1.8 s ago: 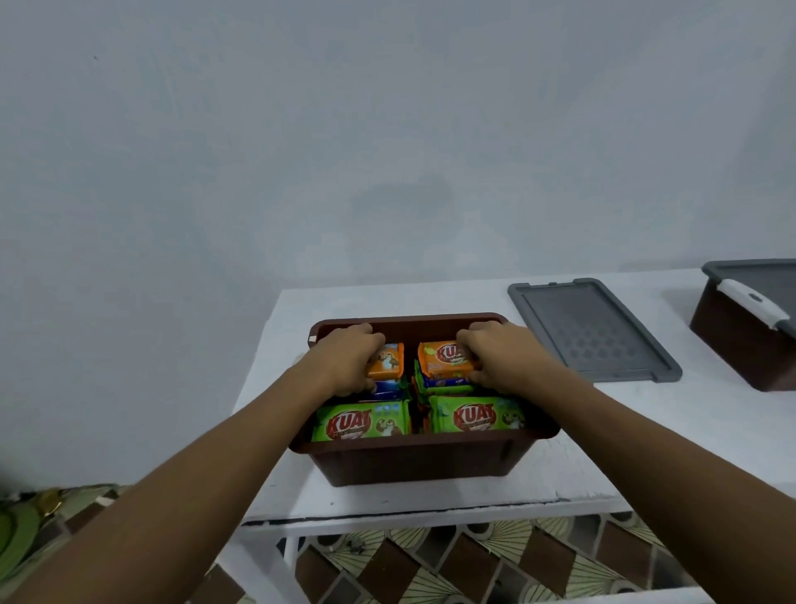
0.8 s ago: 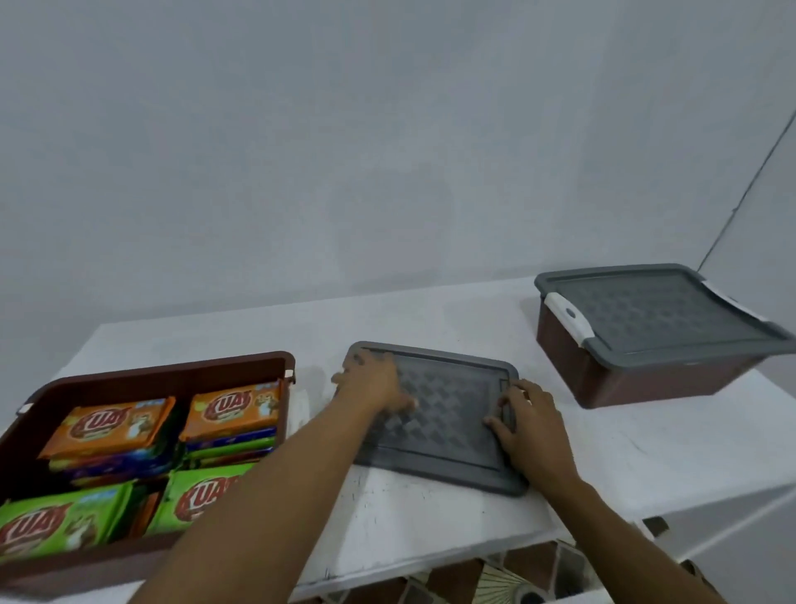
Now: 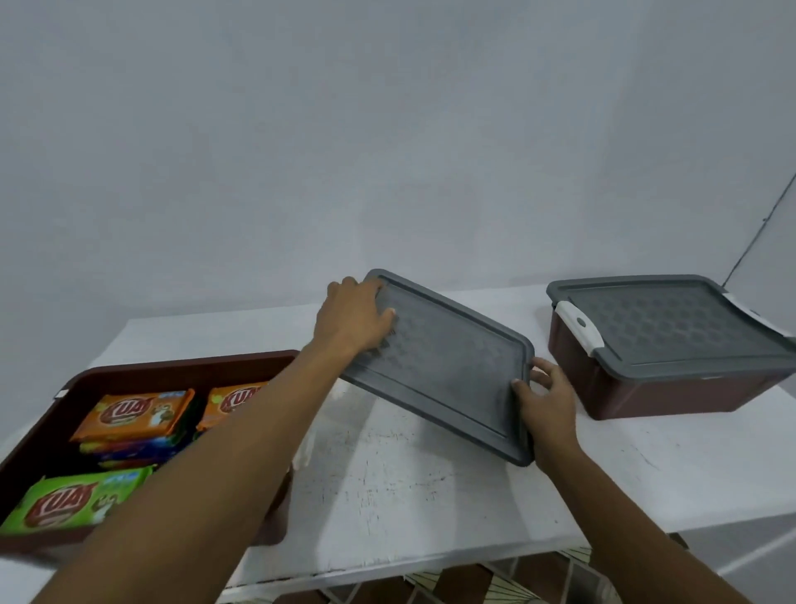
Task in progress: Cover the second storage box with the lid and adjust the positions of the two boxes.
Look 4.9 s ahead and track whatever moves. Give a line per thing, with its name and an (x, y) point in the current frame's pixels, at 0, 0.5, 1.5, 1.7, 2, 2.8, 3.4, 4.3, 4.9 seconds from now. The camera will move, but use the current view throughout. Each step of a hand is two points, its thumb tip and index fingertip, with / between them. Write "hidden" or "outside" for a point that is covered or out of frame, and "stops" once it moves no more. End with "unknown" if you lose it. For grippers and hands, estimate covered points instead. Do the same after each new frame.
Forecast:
brown storage box: (143, 461) (143, 461) (221, 481) (287, 451) (327, 433) stops
gray plastic lid: (438, 364) (216, 397) (179, 431) (253, 405) (307, 365) (312, 341) (310, 383) (300, 386) (302, 386)
left hand: (393, 306)/(379, 277) (136, 344)/(119, 335) (107, 403)/(108, 387) (179, 371)/(181, 364) (196, 302)/(202, 319) (199, 284)/(205, 305) (236, 387)/(213, 367) (238, 380)/(219, 353) (214, 369)/(220, 368)
right hand: (515, 379)/(532, 358) (338, 355)/(352, 327) (313, 383)/(315, 394) (373, 356)/(363, 375) (422, 305)/(428, 320) (420, 281)/(428, 291) (408, 374)/(437, 358) (406, 375)/(429, 348) (405, 347)/(417, 354)

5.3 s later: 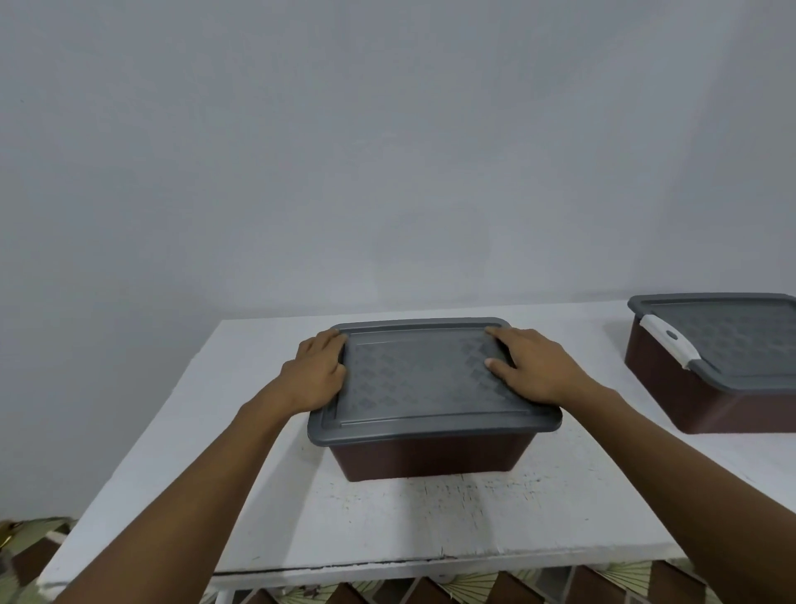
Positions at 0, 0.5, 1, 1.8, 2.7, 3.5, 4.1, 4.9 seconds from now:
brown storage box: (432, 428) (427, 412) (411, 344) (403, 317) (412, 316) stops
gray plastic lid: (429, 377) (426, 362) (411, 301) (404, 278) (417, 280) stops
brown storage box: (724, 384) (724, 384) (724, 384) (724, 384) (773, 381) (641, 386) (647, 385) (647, 385)
gray plastic lid: (734, 339) (734, 339) (734, 339) (734, 339) (746, 344) (595, 349) (598, 308) (595, 348)
left hand: (336, 362)/(341, 333) (378, 362)/(359, 342) (357, 303)/(356, 302) (361, 277)/(358, 291) (706, 326)/(656, 320) (538, 338)/(539, 315) (503, 250)/(489, 263) (555, 338)/(533, 336)
right hand: (487, 356)/(489, 326) (485, 370)/(482, 360) (465, 304)/(462, 306) (456, 287)/(452, 287) (775, 338)/(762, 338) (718, 318)/(693, 308) (740, 239)/(704, 255) (700, 333)/(708, 326)

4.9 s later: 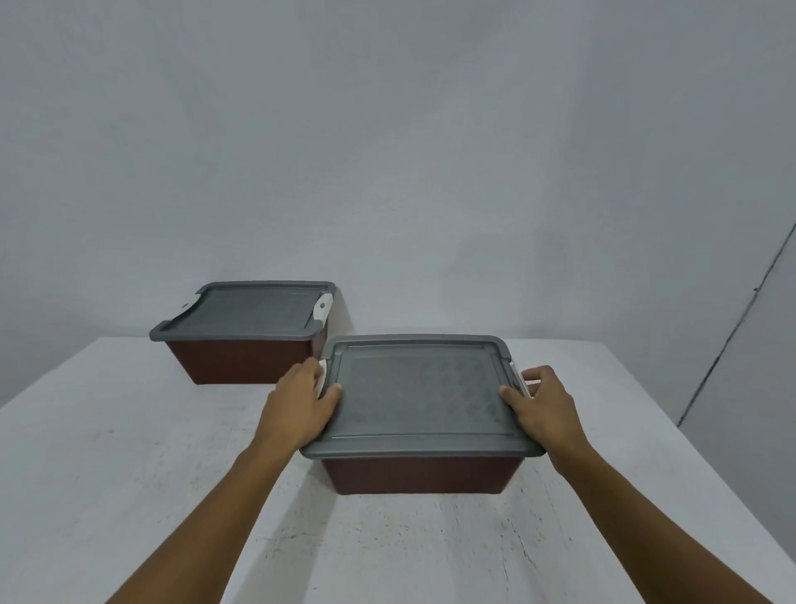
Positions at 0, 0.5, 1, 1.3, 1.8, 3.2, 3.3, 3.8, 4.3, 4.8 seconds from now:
brown storage box: (423, 441) (423, 441) (420, 440) (418, 433) (410, 376) (399, 342) (395, 340) (399, 342) (399, 343) (402, 348)
gray plastic lid: (422, 392) (424, 392) (419, 390) (415, 381) (406, 330) (388, 301) (383, 299) (385, 303) (386, 303) (395, 308)
left hand: (339, 381)/(324, 376) (358, 392)/(329, 362) (359, 406)/(334, 386) (359, 405)/(343, 392) (353, 348)/(348, 350) (298, 328)/(294, 306) (294, 330)/(289, 306) (299, 326)/(305, 301) (300, 318)/(310, 302) (246, 313)/(234, 303)
right hand: (500, 385)/(521, 377) (500, 380)/(508, 373) (496, 398)/(507, 379) (492, 403)/(492, 401) (472, 347)/(471, 349) (377, 323)/(384, 318) (347, 320)/(357, 315) (334, 315)/(337, 298) (345, 309)/(354, 298) (415, 309)/(429, 309)

